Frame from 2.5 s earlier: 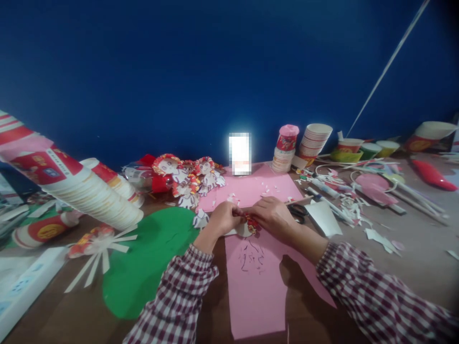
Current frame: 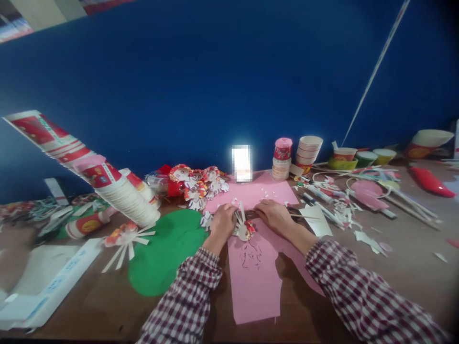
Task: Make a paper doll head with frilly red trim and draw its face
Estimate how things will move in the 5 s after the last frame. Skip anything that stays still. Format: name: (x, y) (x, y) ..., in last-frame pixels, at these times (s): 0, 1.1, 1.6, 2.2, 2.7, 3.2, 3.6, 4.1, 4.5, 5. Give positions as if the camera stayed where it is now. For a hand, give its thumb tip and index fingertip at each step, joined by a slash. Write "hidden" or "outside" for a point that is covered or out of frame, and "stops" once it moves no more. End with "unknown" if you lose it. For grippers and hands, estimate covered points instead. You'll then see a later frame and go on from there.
paper cup cutout with white strips and red curled trim: (244, 228) (248, 231) (246, 234) stops
thin wooden stick: (296, 215) (295, 214) (293, 214) (293, 214) (293, 214) (293, 214) (293, 214) (290, 207) stops
left hand: (234, 214)/(240, 209) (248, 209)/(244, 211) (246, 209)/(246, 211) (247, 211)/(247, 209) stops

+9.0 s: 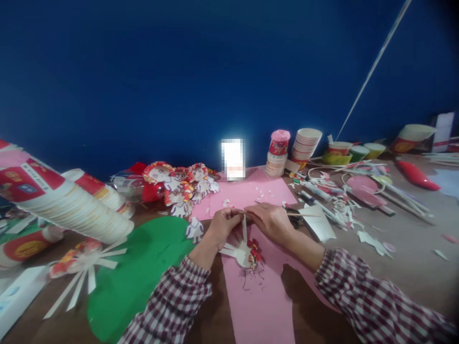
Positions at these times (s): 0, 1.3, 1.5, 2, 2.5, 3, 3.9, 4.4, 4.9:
left hand: (248, 215)/(246, 213) (245, 210)/(244, 220) (244, 211)/(244, 219) (245, 213)/(246, 219) (247, 215)/(248, 218) (249, 217)/(248, 220) (248, 214)/(244, 224) (246, 215)/(247, 222) (246, 218)/(247, 218)

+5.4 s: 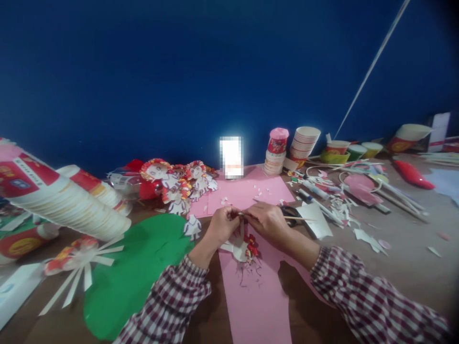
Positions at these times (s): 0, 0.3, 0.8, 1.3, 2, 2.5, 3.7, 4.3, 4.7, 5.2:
left hand: (243, 218)/(243, 216) (244, 217)/(246, 216) (244, 212)/(240, 224) (245, 214)/(245, 218) (245, 214)/(241, 209) (243, 213)/(240, 225) (244, 217)/(245, 213) (244, 214)/(239, 226) (243, 218)/(244, 221) (243, 217)/(244, 219)

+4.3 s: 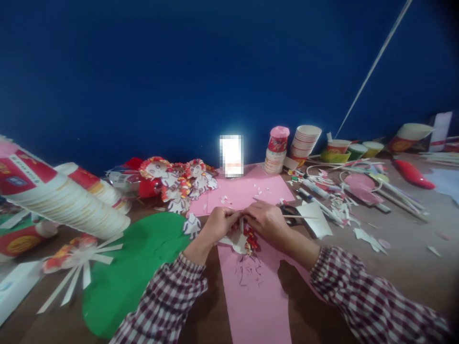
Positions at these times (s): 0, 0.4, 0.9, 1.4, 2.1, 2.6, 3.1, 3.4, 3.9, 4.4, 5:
paper cup cutout with white strips and red curled trim: (242, 239) (242, 237) (243, 237) (243, 237) (242, 234) (243, 233) (242, 232) stops
left hand: (244, 213)/(239, 225) (243, 217)/(244, 220) (243, 216)/(244, 218) (243, 211)/(237, 226) (245, 219)/(242, 210) (243, 211)/(242, 209) (244, 211)/(237, 226) (240, 213)/(235, 226) (240, 216)/(241, 220) (238, 217)/(240, 217) (241, 215)/(245, 218)

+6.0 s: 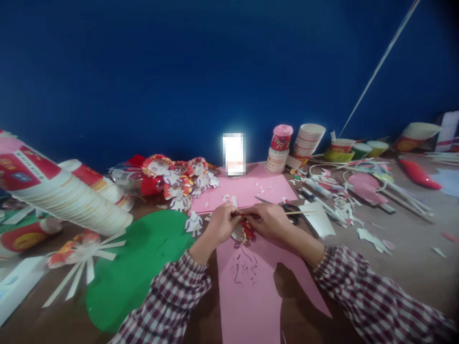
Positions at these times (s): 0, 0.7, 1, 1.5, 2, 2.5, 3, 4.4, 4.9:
right hand: (250, 216)/(243, 212) (250, 214)/(248, 213) (250, 213)/(246, 211) (250, 213)/(247, 212) (249, 212)/(246, 211) (250, 211)/(247, 212) (248, 215)/(251, 219) (246, 218)/(244, 219) (246, 220)/(244, 221)

